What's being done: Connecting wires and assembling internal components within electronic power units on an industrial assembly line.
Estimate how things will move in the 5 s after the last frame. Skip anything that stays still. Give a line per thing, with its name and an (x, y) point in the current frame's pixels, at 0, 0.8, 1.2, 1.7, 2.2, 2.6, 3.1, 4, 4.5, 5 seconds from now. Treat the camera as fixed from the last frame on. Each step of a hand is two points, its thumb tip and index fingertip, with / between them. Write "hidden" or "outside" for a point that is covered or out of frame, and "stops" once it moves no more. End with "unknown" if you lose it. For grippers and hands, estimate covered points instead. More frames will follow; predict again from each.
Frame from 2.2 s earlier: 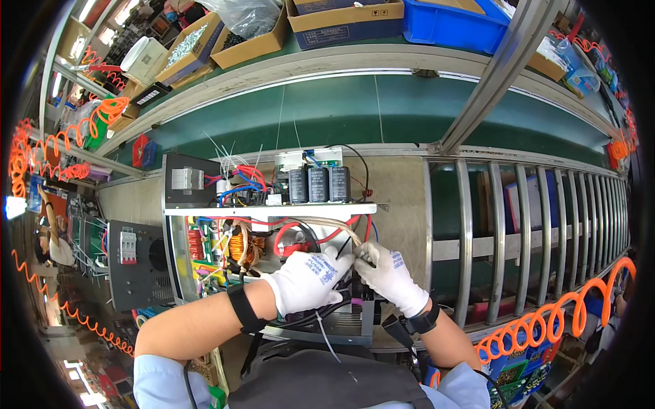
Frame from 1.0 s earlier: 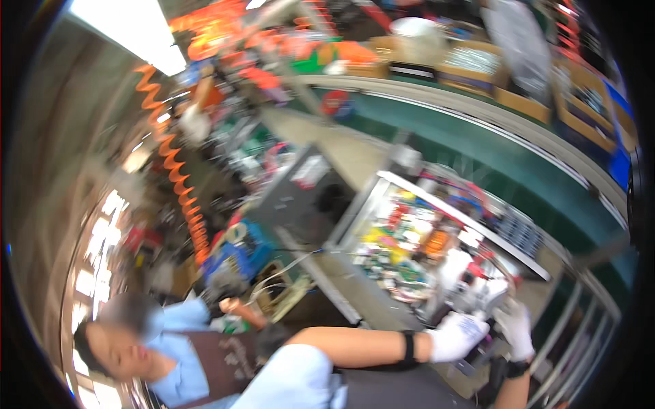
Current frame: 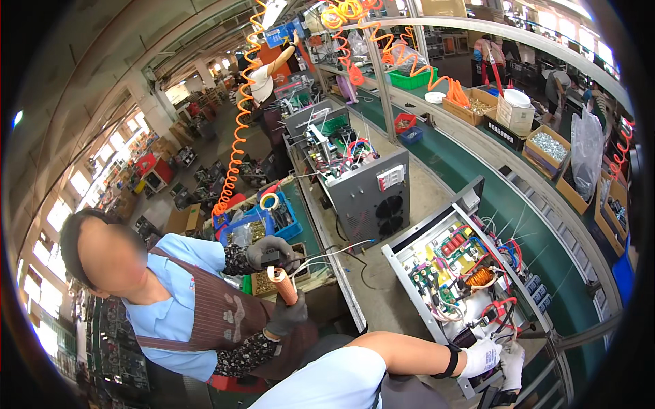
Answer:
left hand: (485, 361)/(485, 359) (484, 364)/(482, 363) (485, 362)/(484, 359) (488, 362)/(486, 360) (489, 358)/(486, 358) (493, 362)/(487, 358) (486, 359)/(488, 357) (486, 361)/(489, 359) (473, 358)/(478, 356) (483, 342)/(479, 336)
right hand: (502, 350)/(504, 348) (500, 352)/(504, 350) (500, 351)/(504, 350) (500, 352)/(502, 351) (497, 350)/(500, 351) (497, 350)/(501, 350) (499, 347)/(502, 345) (499, 349)/(501, 347) (489, 344)/(490, 343) (491, 335)/(495, 328)

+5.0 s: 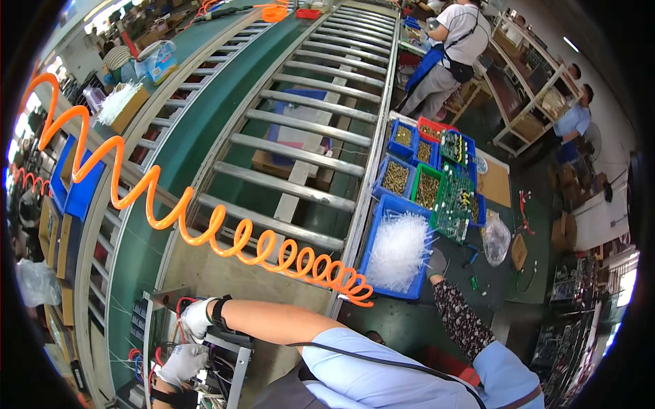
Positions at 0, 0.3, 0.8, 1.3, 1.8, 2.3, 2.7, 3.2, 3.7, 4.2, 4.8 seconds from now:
left hand: (207, 358)/(207, 361) (212, 357)/(212, 356) (209, 354)/(209, 348) (213, 345)/(210, 343) (215, 340)/(215, 338) (213, 339)/(213, 331) (214, 339)/(186, 330) (216, 322)/(189, 312) (218, 319)/(212, 313) (210, 331)/(212, 329) (209, 344)/(212, 340)
right hand: (202, 336)/(196, 332) (200, 337)/(194, 337) (209, 335)/(211, 331) (214, 334)/(214, 328) (213, 331)/(216, 329) (207, 329)/(212, 329) (208, 326)/(213, 326) (209, 320)/(212, 318) (204, 332)/(203, 329) (218, 328)/(208, 314) (228, 343)/(207, 321)

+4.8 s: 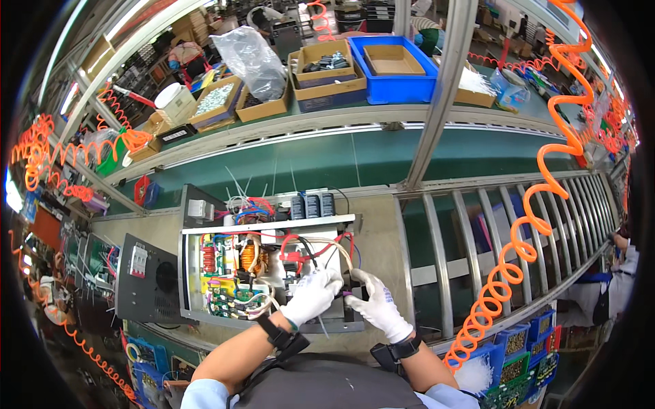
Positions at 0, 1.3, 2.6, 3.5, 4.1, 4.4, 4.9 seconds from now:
beige sleeved cable: (342, 249) (323, 261) (323, 261) hidden hidden hidden hidden
left hand: (338, 285)/(339, 283) (284, 331)/(278, 308) (244, 385)/(241, 376) (179, 391)/(163, 390) (243, 388)/(247, 381) (242, 393)/(246, 388) (246, 390)/(252, 387)
right hand: (348, 301)/(357, 272) (266, 312)/(262, 294) (253, 302)/(250, 297) (236, 318)/(232, 306) (238, 313)/(240, 299) (233, 317)/(236, 304) (242, 310)/(244, 297)

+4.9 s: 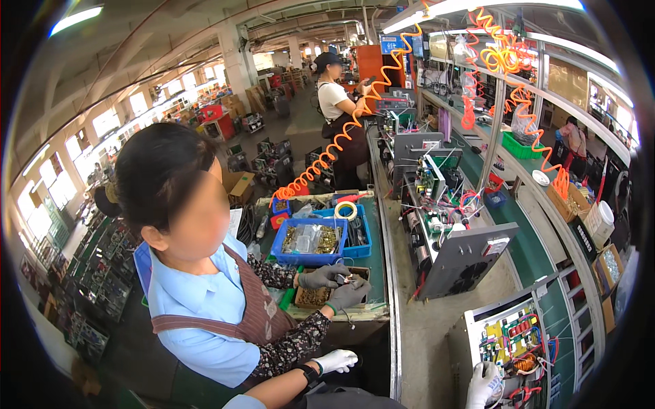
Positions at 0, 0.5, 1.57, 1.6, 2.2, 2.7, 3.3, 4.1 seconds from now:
left hand: (356, 360)/(357, 362) (351, 358)/(352, 362) (346, 338)/(348, 337) (344, 340)/(346, 339) (334, 362)/(334, 364) (340, 362)/(341, 366) (342, 363)/(342, 366) (356, 370)/(357, 363)

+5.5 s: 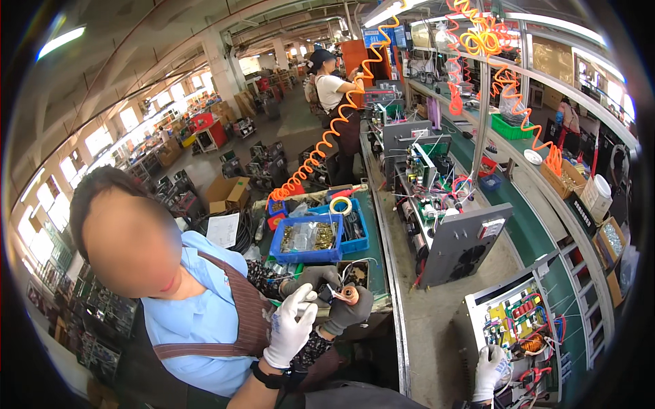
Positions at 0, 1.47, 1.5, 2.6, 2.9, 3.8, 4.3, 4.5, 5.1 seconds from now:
left hand: (314, 308)/(308, 289) (295, 315)/(284, 296) (289, 313)/(280, 294) (385, 301)/(390, 287) (452, 304)/(461, 296) (479, 392)/(503, 393) outside outside outside
right hand: (487, 351)/(487, 354) (490, 349)/(490, 353) (490, 349)/(490, 353) (483, 351)/(488, 352) (482, 353)/(486, 353) outside outside/(294, 407) (269, 374)/(268, 368) (304, 408)/(303, 405)

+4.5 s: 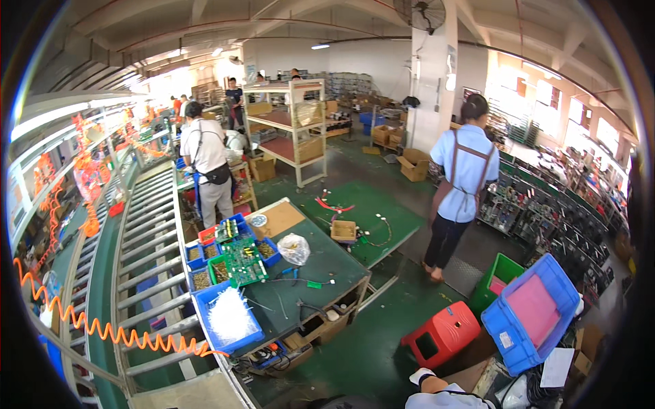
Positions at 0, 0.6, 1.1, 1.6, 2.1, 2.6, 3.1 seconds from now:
right hand: (407, 379)/(414, 378) (356, 387)/(358, 386) (379, 389)/(382, 389) (363, 391)/(368, 390) (360, 390)/(367, 392) (361, 390)/(367, 390) (354, 389)/(361, 389)

